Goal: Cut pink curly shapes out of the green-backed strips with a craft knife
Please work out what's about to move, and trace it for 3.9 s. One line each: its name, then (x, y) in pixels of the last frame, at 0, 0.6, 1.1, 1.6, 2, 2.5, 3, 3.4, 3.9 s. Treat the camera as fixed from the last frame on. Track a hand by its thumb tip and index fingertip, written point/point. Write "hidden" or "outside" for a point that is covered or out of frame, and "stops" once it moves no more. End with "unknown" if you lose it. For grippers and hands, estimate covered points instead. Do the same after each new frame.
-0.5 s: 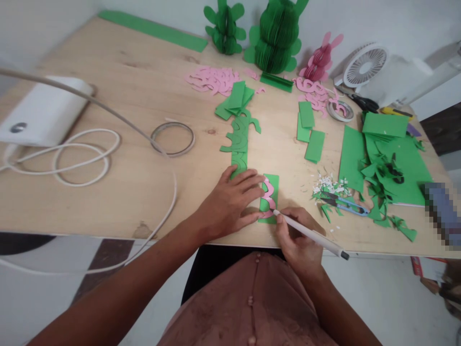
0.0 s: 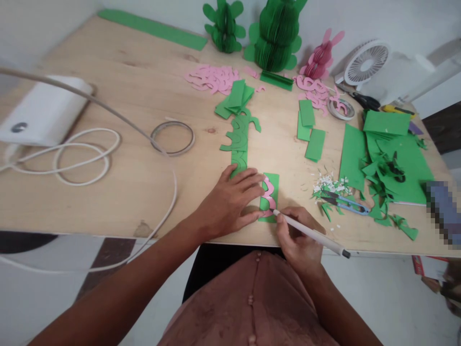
white pen: (312, 234) (311, 235) (308, 236) (303, 235) (301, 230) (311, 226) (306, 219) (302, 215) (301, 214)
right hand: (281, 216)/(280, 219) (280, 217)/(279, 220) (278, 217)/(276, 220) (273, 217)/(270, 219) (271, 216)/(268, 217) (279, 213)/(277, 215) (276, 208)/(275, 207) (273, 204)/(271, 204) (272, 203)/(271, 204)

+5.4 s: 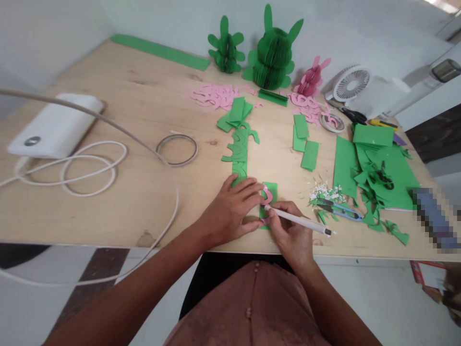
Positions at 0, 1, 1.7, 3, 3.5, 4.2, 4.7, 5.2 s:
white pen: (297, 220) (293, 248) (286, 244) (295, 246) (288, 245) (288, 245) (307, 244) (308, 239)
pink curly paper template: (266, 203) (266, 203) (266, 203) (266, 214) (261, 210) (248, 203) (238, 197) (237, 200)
left hand: (263, 221)/(267, 202) (263, 222)/(265, 205) (264, 225)/(267, 208) (268, 233)/(276, 214) (258, 231)/(264, 213) (251, 230)/(258, 216) (262, 241)/(269, 228) (242, 223)/(251, 222)
right hand: (271, 211)/(270, 209) (278, 225)/(272, 212) (279, 226)/(273, 211) (287, 226)/(282, 208) (283, 226)/(276, 209) (285, 226)/(277, 211) (296, 227)/(291, 210) (297, 224)/(291, 210)

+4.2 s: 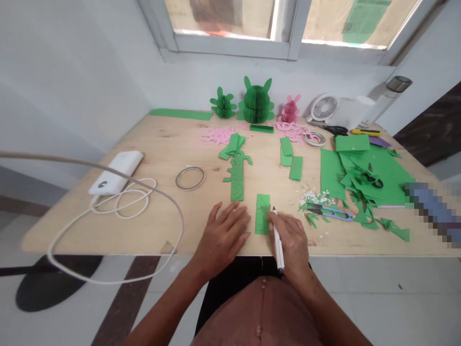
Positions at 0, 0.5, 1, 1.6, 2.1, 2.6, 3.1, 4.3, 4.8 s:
white pen: (277, 242) (292, 239) (294, 236) (290, 239) (289, 240) (287, 239) (286, 239) stops
pink curly paper template: (244, 211) (235, 207) (232, 209) (234, 214) (232, 211) (230, 208) (228, 206) (236, 219) (236, 219)
green strip with traced outlines: (237, 185) (237, 185) (237, 185) (237, 185) (236, 183) (233, 176) (232, 179) (233, 176) (233, 172)
left hand: (244, 231)/(251, 221) (254, 240)/(261, 230) (235, 225)/(243, 224) (225, 205)/(236, 187) (240, 199)/(234, 180) (232, 190)/(232, 176) (225, 211)/(227, 194) (230, 193)/(231, 187) (223, 188)/(225, 187)
right hand: (273, 226)/(266, 214) (281, 225)/(275, 211) (283, 224)/(278, 212) (282, 224)/(275, 213) (280, 224)/(276, 215) stops

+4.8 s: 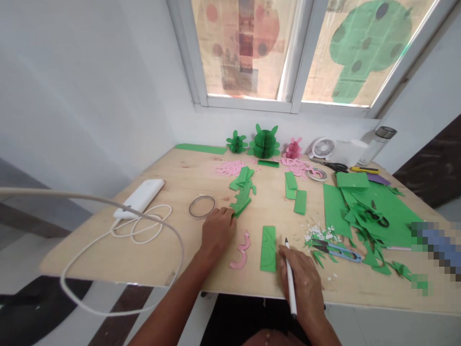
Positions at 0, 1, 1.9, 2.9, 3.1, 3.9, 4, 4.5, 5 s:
green strip with traced outlines: (241, 203) (244, 201) (244, 201) hidden hidden (250, 194) (251, 193) stops
bunch of folded green strips: (243, 178) (245, 176) (243, 170) (274, 196) (272, 193) (273, 206) stops
left hand: (232, 218)/(234, 217) (240, 179)/(235, 175) (241, 175)/(236, 172) (262, 203)/(269, 190) (261, 203)/(269, 189) (247, 210)/(253, 200) (246, 207)/(251, 198) (239, 208)/(243, 200) (237, 207)/(242, 201)

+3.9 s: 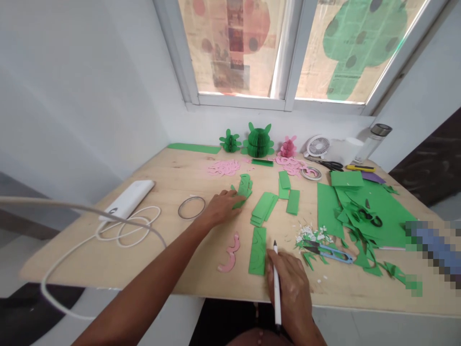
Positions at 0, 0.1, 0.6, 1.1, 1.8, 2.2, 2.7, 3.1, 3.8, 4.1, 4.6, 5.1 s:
green curly paper cutout: (233, 189) (233, 189) (233, 189) (233, 189) (224, 196) (222, 199) (217, 200) (227, 197) stops
left hand: (238, 211)/(245, 200) (238, 208)/(243, 199) (231, 209)/(235, 200) (227, 209)/(234, 202) (226, 196)/(224, 190) (222, 196)/(220, 191) (219, 191)/(217, 188) (233, 185)/(233, 179) (238, 203)/(242, 197) (256, 197)/(262, 189) (285, 201)/(291, 186) (285, 199)/(285, 191)

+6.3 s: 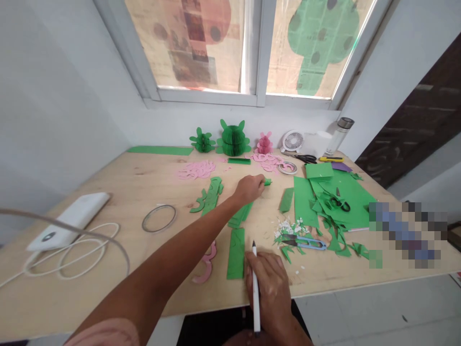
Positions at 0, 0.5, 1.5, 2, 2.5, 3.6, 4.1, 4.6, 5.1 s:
white pen: (256, 288) (257, 288) (256, 290) (256, 289) (256, 288) (256, 290) (256, 289) (256, 289) (280, 275)
folded green paper strip: (266, 182) (248, 186) (244, 200) (240, 203) (240, 200) hidden (240, 205) hidden hidden
folded green paper rectangle: (286, 200) (286, 200) (286, 200) (286, 200) (286, 200) (286, 200) (294, 204) (261, 188) (200, 219)
left hand: (267, 186)/(263, 181) (235, 185)/(237, 188) (236, 212)/(240, 214) (231, 215)/(236, 210) (238, 211)/(240, 207) (270, 204)/(270, 208) (294, 212)/(289, 210) (260, 200)/(256, 205) (227, 229)/(226, 235)
right hand: (253, 267)/(244, 255) (253, 267)/(244, 256) (253, 268)/(244, 256) (253, 267)/(244, 256) (253, 267)/(245, 256) (253, 268)/(244, 255) (255, 268)/(244, 254) (254, 267)/(244, 257) (261, 250)/(262, 233)

